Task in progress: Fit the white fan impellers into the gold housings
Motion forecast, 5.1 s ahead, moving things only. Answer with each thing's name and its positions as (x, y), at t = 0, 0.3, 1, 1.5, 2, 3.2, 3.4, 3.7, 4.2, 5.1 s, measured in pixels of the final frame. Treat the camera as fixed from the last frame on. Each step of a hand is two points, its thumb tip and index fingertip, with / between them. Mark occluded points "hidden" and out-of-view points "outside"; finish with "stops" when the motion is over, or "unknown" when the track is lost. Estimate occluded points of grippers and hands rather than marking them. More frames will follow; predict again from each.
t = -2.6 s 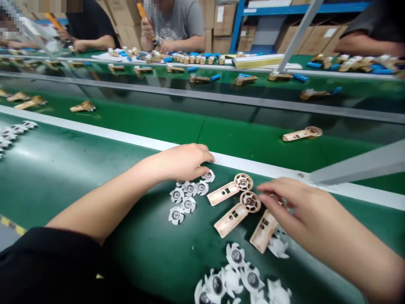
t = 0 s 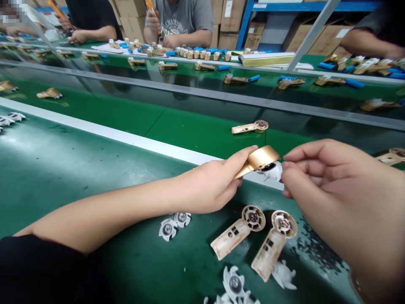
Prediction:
gold fan housing: (257, 161) (257, 161) (216, 123) (159, 115) (83, 105) stops
gold fan housing: (250, 127) (250, 127) (250, 127) (223, 120) (248, 131) (257, 155) (255, 156) (254, 165) (252, 156) (172, 123)
gold fan housing: (391, 156) (391, 156) (391, 156) (391, 156) (391, 156) (391, 156) (391, 156) (391, 156) (391, 156) (256, 127)
white fan impeller: (271, 171) (272, 170) (229, 131) hidden hidden hidden hidden hidden hidden hidden
white fan impeller: (198, 198) (198, 198) (198, 198) (200, 202) (270, 159) (261, 168) (260, 166) (261, 170) (265, 162) hidden
white fan impeller: hidden (192, 175) (192, 175) (192, 175) (192, 175) (192, 175) (192, 175) (192, 175) (192, 175) (233, 181)
left hand: (239, 182)/(257, 153) (238, 182)/(249, 157) (205, 143)/(219, 116) (220, 126)/(214, 109) (244, 148)/(231, 147) (231, 167)/(247, 147) (235, 170)/(244, 153) (251, 188)/(246, 180) (254, 181)/(246, 165) (257, 134)/(253, 125)
right hand: (288, 167)/(286, 163) (284, 164)/(296, 150) (236, 176)/(239, 155) (212, 196)/(207, 204) (281, 165)/(282, 172) (271, 168)/(282, 156) (271, 165)/(287, 153) (266, 170)/(286, 159) (271, 173)/(281, 150) (244, 183)/(245, 185)

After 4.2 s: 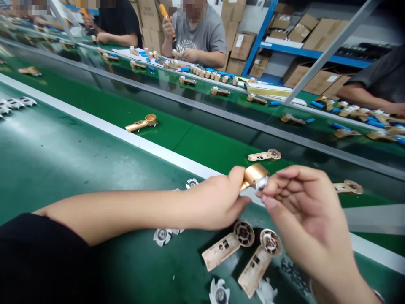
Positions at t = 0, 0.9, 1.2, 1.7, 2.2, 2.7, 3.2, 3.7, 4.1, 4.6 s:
gold fan housing: (252, 177) (125, 113) stops
gold fan housing: (265, 155) (256, 149) (263, 152) (260, 169) (263, 175) (277, 182) (283, 189) hidden hidden (206, 139)
white fan impeller: (192, 183) (231, 195) (277, 184) (267, 195) (268, 191) (273, 187) (273, 189) (296, 198) (280, 180) hidden
left hand: (250, 198)/(244, 182) (255, 154)/(252, 146) (258, 164)/(249, 154) (245, 173)/(239, 167) (246, 180)/(242, 176) (251, 185)/(270, 159) (246, 183)/(273, 165) (252, 183)/(291, 167) (243, 168)/(277, 156) (217, 146)/(211, 125)
right hand: (265, 193)/(275, 175) (240, 198)/(241, 201) (285, 187)/(287, 179) (279, 197)/(280, 187) (282, 195)/(281, 189) (284, 191)/(281, 186) (282, 191)/(280, 186) (301, 197)/(316, 192) (284, 181)/(287, 173) (187, 202)/(181, 204)

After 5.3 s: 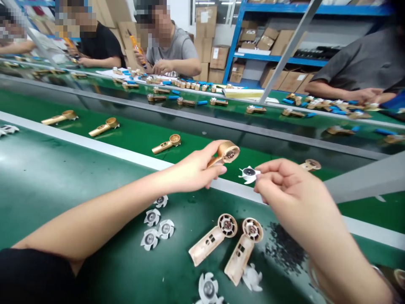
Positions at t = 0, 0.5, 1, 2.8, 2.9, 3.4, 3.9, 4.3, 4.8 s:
gold fan housing: (224, 155) (232, 174) (227, 175) (190, 181) (200, 165) (147, 146) (114, 135) stops
gold fan housing: (213, 239) (213, 239) (213, 239) (213, 239) (213, 239) (213, 239) (220, 206) (228, 181) (231, 187)
white fan impeller: (249, 174) (239, 184) (234, 184) (242, 181) (229, 167) hidden hidden hidden hidden
white fan impeller: (166, 228) (166, 228) (166, 228) (166, 228) (166, 228) (160, 238) (247, 211) (240, 194) (244, 194)
left hand: (224, 168)/(230, 150) (225, 184)/(240, 161) (220, 186)/(237, 163) (225, 192)/(237, 174) (217, 171)/(225, 149) (193, 152)/(194, 139) (215, 219)/(210, 213) (228, 197)/(237, 175) (227, 199)/(239, 173)
right hand: (256, 180)/(256, 177) (248, 187)/(248, 185) (243, 184)/(261, 176) (242, 178)/(259, 172) (228, 178)/(244, 169) (174, 229)/(171, 241) (256, 210)/(262, 208) (252, 195)/(254, 195) (251, 196)/(255, 196)

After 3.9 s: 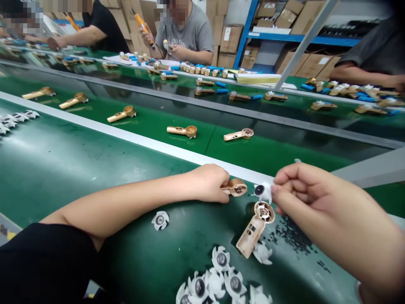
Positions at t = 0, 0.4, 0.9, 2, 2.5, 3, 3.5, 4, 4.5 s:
gold fan housing: (233, 188) (245, 161) (249, 165) hidden (134, 116) stops
gold fan housing: (239, 135) (239, 135) (239, 135) (239, 135) (212, 139) (258, 144) (264, 147) (266, 147) (209, 134)
white fan impeller: (263, 192) (256, 175) (261, 175) hidden hidden hidden hidden hidden hidden
white fan impeller: (174, 182) (174, 182) (174, 182) (171, 185) (233, 176) (279, 158) (280, 161) (277, 155) hidden
left hand: (228, 200)/(223, 195) (243, 178)/(253, 158) (242, 181)/(255, 157) (195, 127)/(183, 108) (213, 145)/(212, 141) (245, 163)/(260, 139) (243, 166)/(265, 142) (239, 163)/(262, 137) (212, 146)/(206, 124)
right hand: (273, 191)/(279, 189) (270, 176)/(272, 176) (269, 177)/(273, 177) (172, 179)/(174, 180) (238, 174)/(241, 177) (288, 159)/(289, 156) (290, 158)/(301, 150) (285, 148)/(301, 139) (171, 199)/(164, 204)

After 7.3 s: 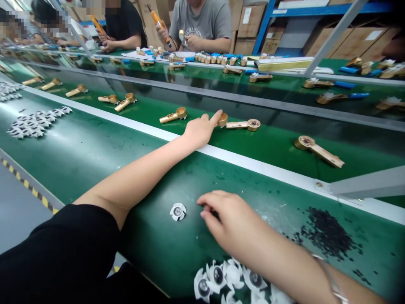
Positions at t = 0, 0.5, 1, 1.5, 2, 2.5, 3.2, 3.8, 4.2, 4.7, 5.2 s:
gold fan housing: (218, 120) (192, 115) stops
gold fan housing: (244, 125) (239, 122) (263, 144) (287, 160) (293, 167) (179, 122) stops
gold fan housing: (318, 150) (318, 150) (318, 150) (318, 150) (318, 150) (318, 150) (318, 150) (318, 150) (318, 150) (233, 124) (251, 126)
white fan impeller: (178, 211) (182, 207) (293, 165) (299, 170) (306, 173) hidden hidden hidden hidden hidden hidden
white fan impeller: (284, 249) (284, 249) (284, 249) (284, 249) (284, 249) (284, 249) (286, 205) (314, 183) (291, 122) (251, 80) (280, 117)
left hand: (213, 128)/(219, 112) (237, 125)/(236, 112) (262, 149)/(269, 143) (273, 166)/(305, 145) (266, 165)/(307, 149) (253, 154)/(260, 130) (295, 217)/(295, 214) (329, 199)/(313, 181) (296, 112)/(280, 119) (264, 77)/(253, 77) (298, 137)/(279, 119)
right hand: (207, 212)/(197, 208) (193, 202)/(190, 209) (301, 164)/(305, 165) (308, 168)/(311, 170) (305, 156)/(296, 152) (323, 253)/(312, 244) (317, 230)/(305, 233) (326, 196)/(320, 196) (286, 156)/(281, 139) (227, 127)/(231, 127) unknown

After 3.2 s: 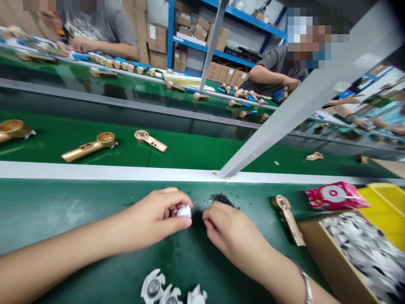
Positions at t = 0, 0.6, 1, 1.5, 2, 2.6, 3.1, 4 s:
gold fan housing: (151, 140) (151, 140) (151, 140) (145, 144) (153, 147) (174, 156) (189, 145) (172, 155)
white fan impeller: (184, 212) (178, 193) (148, 141) (98, 98) (136, 137) (140, 142) (185, 149) hidden
white fan impeller: (153, 285) (153, 285) (153, 285) (153, 285) (153, 285) (153, 285) (153, 285) (178, 231)
left hand: (192, 220)/(195, 214) (188, 204)/(184, 188) (146, 130)/(143, 136) (101, 94)/(105, 92) (150, 156)/(143, 136) (152, 153)/(149, 144) (152, 251)/(168, 206) (173, 250)/(183, 228)
right hand: (212, 219)/(206, 226) (196, 196)/(192, 199) (175, 165)/(169, 151) (127, 144)/(135, 142) unknown

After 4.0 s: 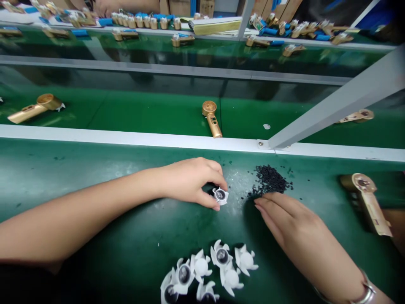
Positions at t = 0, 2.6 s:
gold fan housing: (368, 201) (272, 174)
white fan impeller: (220, 195) (244, 162)
left hand: (220, 211)/(226, 194) (247, 178)/(253, 152)
right hand: (266, 210)/(255, 203) (272, 192)/(281, 147)

